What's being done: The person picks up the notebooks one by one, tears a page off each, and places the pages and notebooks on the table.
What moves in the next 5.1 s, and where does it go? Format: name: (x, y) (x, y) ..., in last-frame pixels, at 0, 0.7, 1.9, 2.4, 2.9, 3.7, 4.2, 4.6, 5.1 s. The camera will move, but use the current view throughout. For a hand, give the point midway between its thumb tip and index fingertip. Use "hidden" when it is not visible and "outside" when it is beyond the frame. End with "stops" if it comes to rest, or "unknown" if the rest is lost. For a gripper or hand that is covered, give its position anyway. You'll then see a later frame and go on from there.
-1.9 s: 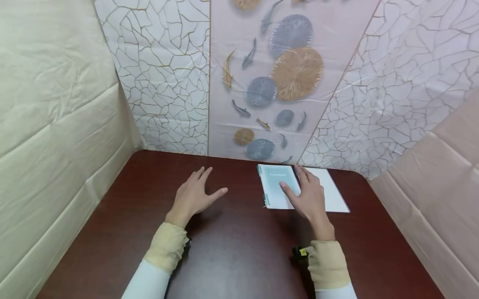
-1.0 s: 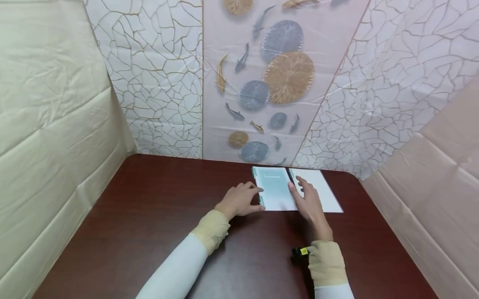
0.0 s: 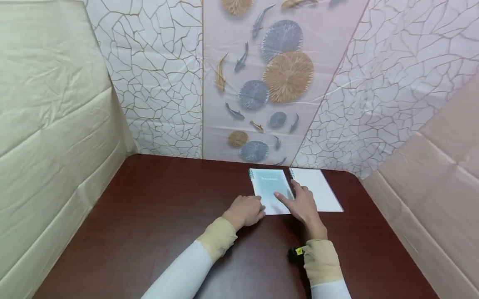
teal-covered spiral notebook: (272, 191) (261, 197) (254, 201) (253, 200) (254, 200) (248, 198) (242, 200) (237, 201) (234, 203)
left hand: (269, 210) (252, 219) (247, 216) (246, 220) (245, 218) (248, 187) (246, 180) (241, 175) (237, 177)
right hand: (289, 185) (286, 188) (279, 202) (283, 202) (277, 198) (264, 184) (251, 182) (244, 181) (238, 184)

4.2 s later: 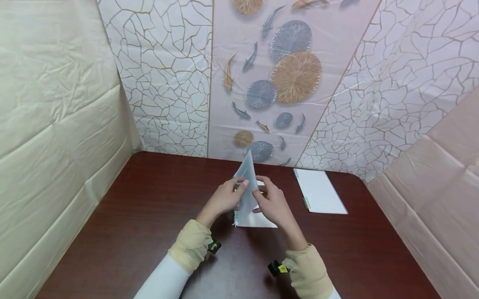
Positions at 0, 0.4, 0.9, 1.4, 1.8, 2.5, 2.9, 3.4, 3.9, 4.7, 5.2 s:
teal-covered spiral notebook: (249, 199) (243, 201) (240, 203) stops
left hand: (252, 180) (247, 175) (243, 177) (220, 184) (208, 185) (204, 196) (204, 199) (206, 197) (245, 194) (247, 204) (246, 203)
right hand: (257, 182) (250, 180) (244, 183) (252, 184) (260, 187) (265, 193) (269, 195) stops

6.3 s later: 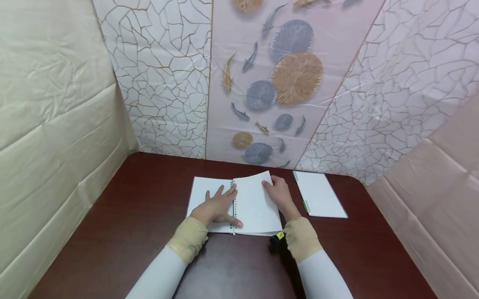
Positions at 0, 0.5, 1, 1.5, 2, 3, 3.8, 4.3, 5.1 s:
right hand: (268, 181) (268, 184) (267, 185) (267, 184) (268, 185) (269, 186) (270, 186) (268, 186) (273, 191)

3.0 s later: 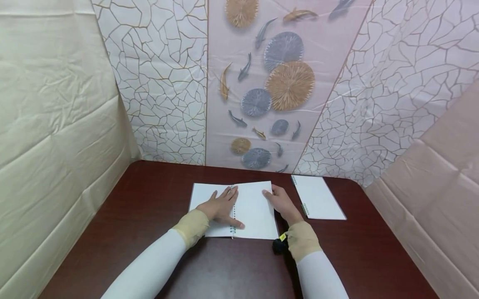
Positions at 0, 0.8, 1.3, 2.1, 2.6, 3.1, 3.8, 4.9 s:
teal-covered spiral notebook: (234, 211) (234, 210) (234, 211) (233, 212) (233, 212) (234, 211) (234, 212) (223, 212)
white notebook page with punched holes: (255, 210) (257, 211) (256, 211) (253, 209) (254, 210) (255, 212) (257, 213) (282, 200)
right hand: (267, 189) (268, 189) (267, 189) (271, 194) (271, 196) (269, 202) (270, 202) (297, 189)

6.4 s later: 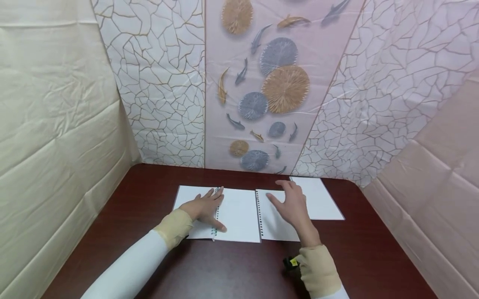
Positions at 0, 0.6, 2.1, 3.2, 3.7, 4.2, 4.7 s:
teal-covered spiral notebook: (217, 214) (217, 213) (217, 215) (217, 213) (225, 213) (232, 214) (232, 213)
left hand: (230, 210) (221, 192) (204, 185) (208, 168) (223, 165) (233, 164) (244, 165)
right hand: (277, 187) (241, 200) (237, 214) unknown

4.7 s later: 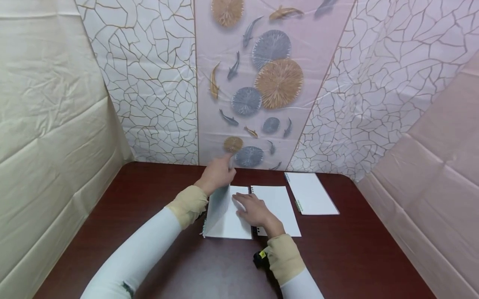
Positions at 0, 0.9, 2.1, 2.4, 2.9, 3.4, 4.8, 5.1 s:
teal-covered spiral notebook: (226, 211) (215, 207) (210, 207) stops
left hand: (238, 162) (243, 180) (230, 169) (221, 168) (216, 166) (232, 174) (310, 213) (311, 218)
right hand: (240, 202) (263, 186) unknown

